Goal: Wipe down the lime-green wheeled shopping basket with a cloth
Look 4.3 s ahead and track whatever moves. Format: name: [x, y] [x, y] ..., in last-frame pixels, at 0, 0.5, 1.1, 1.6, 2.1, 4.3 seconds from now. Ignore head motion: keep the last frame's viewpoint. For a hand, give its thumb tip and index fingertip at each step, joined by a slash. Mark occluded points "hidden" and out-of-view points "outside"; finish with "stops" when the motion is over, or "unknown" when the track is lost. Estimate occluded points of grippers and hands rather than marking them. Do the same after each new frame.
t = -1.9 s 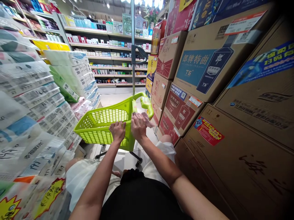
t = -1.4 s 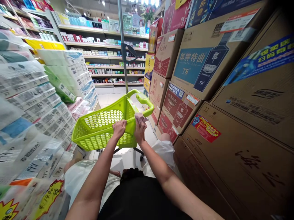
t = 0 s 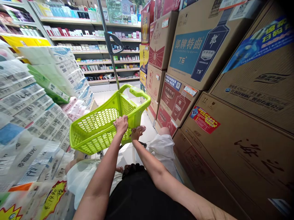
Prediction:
lime-green wheeled shopping basket: [108, 124] [108, 124] [108, 125] [108, 124] [108, 126] [100, 117]
pale pink cloth: [139, 130] [137, 120] [134, 108] [137, 104] [138, 107] hidden
left hand: [126, 117]/[127, 120] [127, 117]/[127, 118] [114, 123]/[114, 128] [116, 122]/[117, 128] [116, 122]/[118, 128] [117, 126]/[119, 124]

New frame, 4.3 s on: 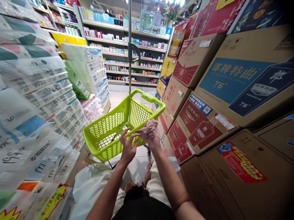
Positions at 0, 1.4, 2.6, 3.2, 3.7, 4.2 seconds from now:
lime-green wheeled shopping basket: [120, 126] [123, 122] [125, 119] stops
pale pink cloth: hidden [143, 118] [152, 115] [134, 130] [138, 128] [146, 121]
left hand: [135, 139]/[137, 137] [115, 136]/[116, 143] stops

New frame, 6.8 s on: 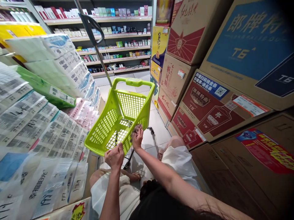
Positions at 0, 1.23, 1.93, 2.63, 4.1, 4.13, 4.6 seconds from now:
lime-green wheeled shopping basket: [122, 120] [122, 122] [122, 122] [130, 120] [131, 120] [131, 119] [129, 116]
pale pink cloth: [136, 130] [149, 117] [136, 120] [146, 117] [149, 133] [149, 135] [152, 129]
left hand: [120, 144]/[122, 149] [119, 146]/[120, 149] [123, 147]/[126, 150] [123, 147]/[125, 143] [117, 144]/[112, 137] [117, 145]/[112, 138] [124, 140]/[118, 135]
right hand: [137, 132]/[137, 127] [152, 112]/[150, 109] [138, 121]/[136, 122] [147, 124]/[142, 123] [150, 136]/[147, 134] [151, 138]/[147, 136] [153, 136]/[149, 133]

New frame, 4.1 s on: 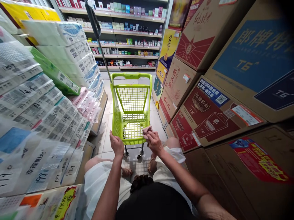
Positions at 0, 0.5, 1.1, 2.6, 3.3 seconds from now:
lime-green wheeled shopping basket: [131, 114] [130, 110] [126, 105] stops
pale pink cloth: [147, 131] [150, 126] [141, 129] [155, 124] [156, 125]
left hand: [115, 135]/[111, 128] [122, 132]/[116, 127] [129, 128]/[123, 121] [139, 127]/[140, 131] [145, 125]/[145, 123]
right hand: [148, 134]/[144, 131] [150, 132]/[146, 129] [143, 132]/[142, 127] [156, 118]/[154, 115] [156, 123]/[155, 119]

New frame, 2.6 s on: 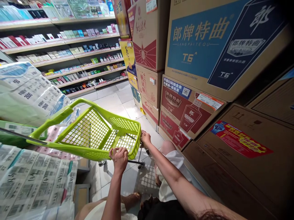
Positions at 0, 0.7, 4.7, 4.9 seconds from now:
lime-green wheeled shopping basket: [99, 133] [100, 133] hidden [97, 143]
pale pink cloth: [142, 137] [144, 138] [141, 129] [137, 129]
left hand: [124, 151]/[127, 154] [130, 145]/[131, 142] unknown
right hand: [141, 131]/[139, 128] [143, 137]/[141, 132] [143, 133]/[138, 128] [138, 135]/[133, 130]

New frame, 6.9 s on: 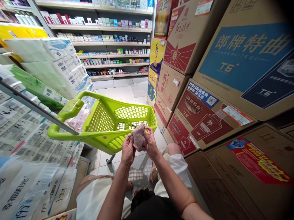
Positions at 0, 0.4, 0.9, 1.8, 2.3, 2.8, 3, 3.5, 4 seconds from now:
lime-green wheeled shopping basket: [113, 125] [113, 125] [113, 123] [123, 122] [124, 120] [125, 121] [125, 120] stops
pale pink cloth: [139, 137] [148, 134] [142, 127] [130, 128] [111, 131] [132, 131] [130, 130] [121, 135] [131, 131]
left hand: [133, 135]/[134, 136] [122, 135]/[118, 134] [81, 129]/[73, 132] [101, 130]/[96, 137] [99, 131]/[101, 135] [99, 134]/[102, 135] [102, 132]/[104, 136] [103, 131]/[103, 135] [99, 130]/[98, 137]
right hand: [145, 132]/[144, 131] [154, 128]/[155, 127] [147, 133]/[142, 124] [135, 130]/[131, 122] [116, 136]/[110, 128] [129, 135]/[126, 128] [130, 135]/[127, 132] [123, 138]/[119, 136] [133, 134]/[130, 130]

